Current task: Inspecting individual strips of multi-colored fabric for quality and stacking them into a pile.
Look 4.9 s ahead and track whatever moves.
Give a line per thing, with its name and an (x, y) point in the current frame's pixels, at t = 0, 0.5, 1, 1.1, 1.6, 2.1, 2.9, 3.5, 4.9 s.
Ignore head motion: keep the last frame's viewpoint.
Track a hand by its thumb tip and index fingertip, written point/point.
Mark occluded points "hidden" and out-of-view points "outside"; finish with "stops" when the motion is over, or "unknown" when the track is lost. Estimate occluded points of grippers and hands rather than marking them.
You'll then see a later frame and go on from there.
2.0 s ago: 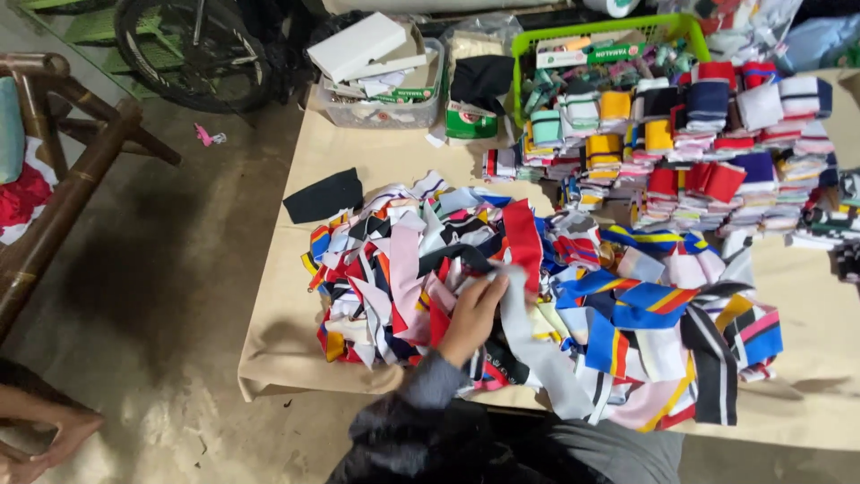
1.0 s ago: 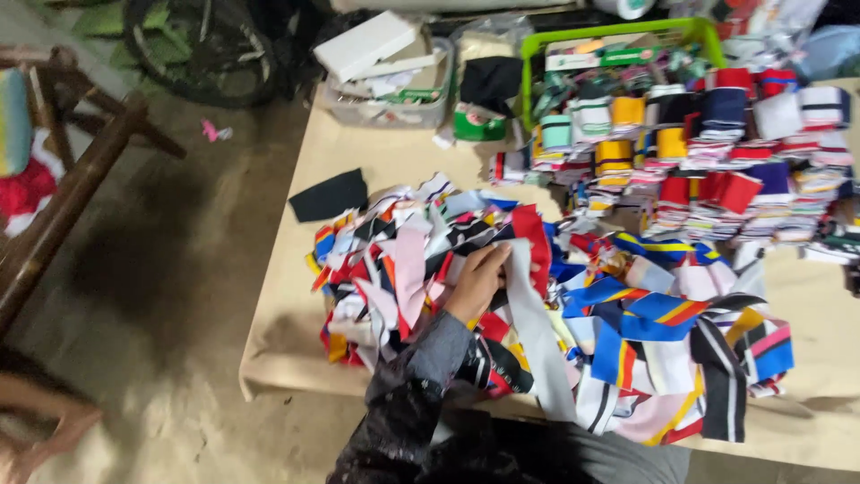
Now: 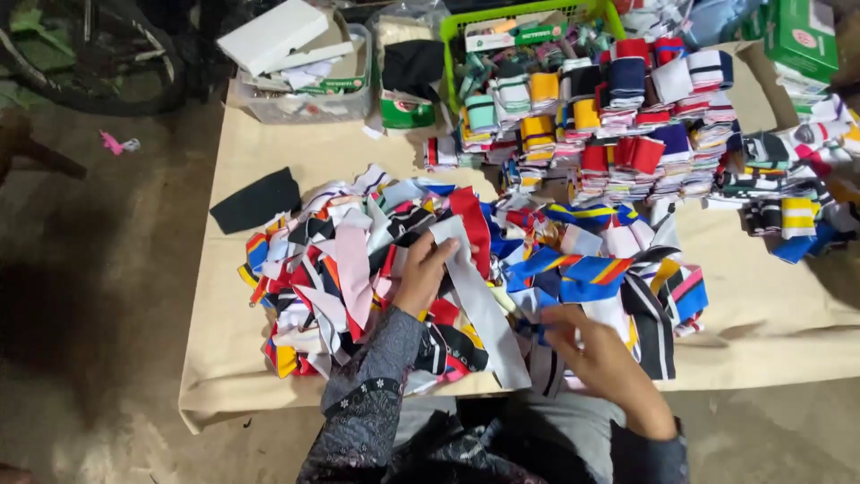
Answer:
grey and black fabric strip: (478, 301) (479, 304) (505, 310) (509, 312) (437, 306) (444, 277) (499, 273) (503, 274) (513, 277)
left hand: (455, 239)/(458, 227) (454, 240)/(457, 226) (504, 280)/(515, 265) (510, 284)/(527, 266) (357, 265)/(361, 244) (318, 256)/(314, 246) (509, 284)/(520, 262) (514, 272)/(520, 264) (475, 296)/(481, 273)
right hand: (552, 339)/(539, 321) (556, 353)/(556, 345) (505, 330)/(531, 285) (506, 318)/(525, 288) (507, 345)/(499, 346) (557, 290)/(555, 290) (536, 277)/(533, 269) (531, 281)/(533, 271) (578, 256)/(565, 273)

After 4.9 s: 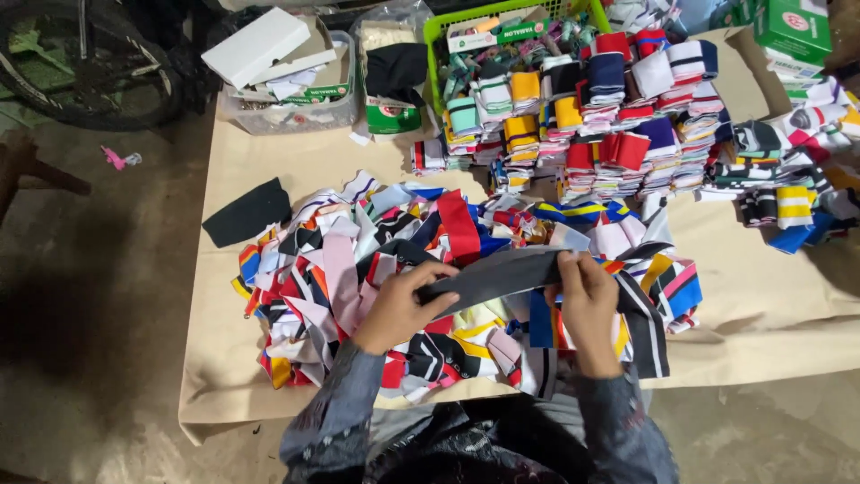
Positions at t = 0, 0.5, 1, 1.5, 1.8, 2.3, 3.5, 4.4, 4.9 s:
grey and black fabric strip: (494, 277) (489, 305) (493, 263) (506, 265) (504, 259) (468, 256) (487, 275) (500, 272) (499, 270)
left hand: (455, 298)/(460, 274) (435, 355)/(431, 352) (419, 271)/(420, 264) (441, 261)/(442, 252) (447, 260)/(447, 256) (453, 261)/(456, 258) (470, 283)/(477, 270) (475, 275)/(476, 260) (470, 273)/(469, 261)
right hand: (561, 253)/(549, 270) (561, 253)/(558, 270) (567, 254)/(564, 254) (595, 255)/(592, 264) (578, 247)/(577, 252) (452, 268)/(448, 259) (523, 277)/(505, 264) (538, 274)/(529, 264) (529, 269)/(527, 259)

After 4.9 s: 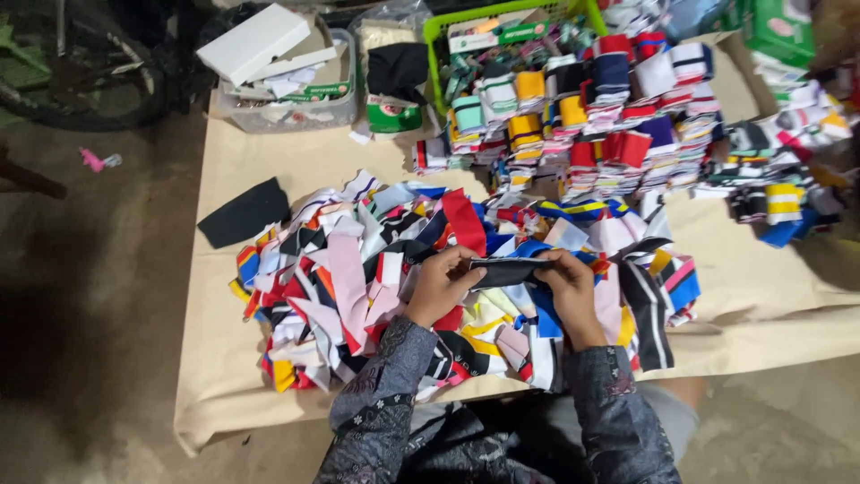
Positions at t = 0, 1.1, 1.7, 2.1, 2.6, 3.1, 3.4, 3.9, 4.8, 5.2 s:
grey and black fabric strip: (508, 272) (506, 274) (504, 276) (502, 277) (504, 272) (516, 265) (514, 260) (483, 267) (490, 262) (489, 276)
right hand: (537, 271)/(535, 261) (535, 271)/(535, 261) (539, 269)/(537, 262) (539, 270)/(537, 261) (537, 266)/(533, 258) (561, 256)/(557, 249) (552, 250)/(549, 245) (496, 262)/(488, 252) (486, 256)/(485, 255) (501, 276)/(500, 270)

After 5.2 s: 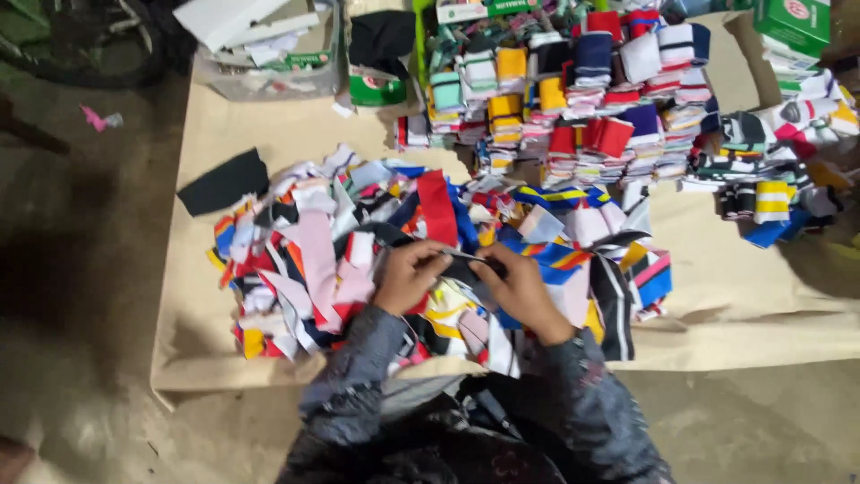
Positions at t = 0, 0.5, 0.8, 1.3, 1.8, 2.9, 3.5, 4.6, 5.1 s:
grey and black fabric strip: (461, 265) (459, 264) (461, 264) (463, 263) (466, 261) (450, 239) (460, 231) stops
left hand: (450, 257)/(451, 248) (446, 257)/(447, 249) (451, 259)/(453, 250) (452, 253)/(456, 246) (455, 256)/(457, 248) (448, 236)/(449, 228) (456, 227)/(459, 220) (454, 231)/(454, 221) (448, 229)/(452, 219)
right hand: (473, 265)/(473, 259) (470, 267)/(471, 263) (472, 265)/(472, 264) (474, 258)/(474, 259) (478, 259)/(478, 257) (455, 230)/(464, 219) (465, 222)/(461, 216) (470, 233)/(463, 220) (470, 233)/(462, 221)

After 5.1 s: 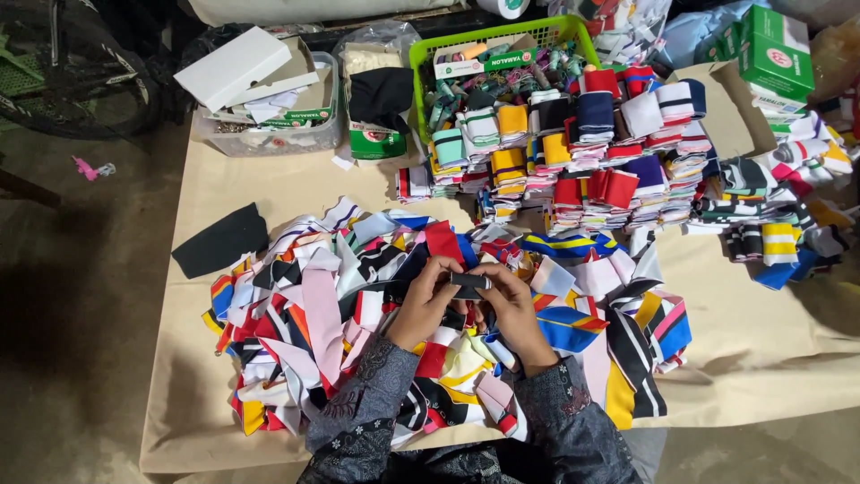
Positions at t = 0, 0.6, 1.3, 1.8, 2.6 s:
grey and black fabric strip: (469, 284) (470, 282) (417, 212) (415, 173) (415, 177)
left hand: (457, 284)/(460, 273) (460, 287)/(466, 273) (418, 209)/(415, 215) (406, 172)/(401, 167) (406, 178)/(398, 176)

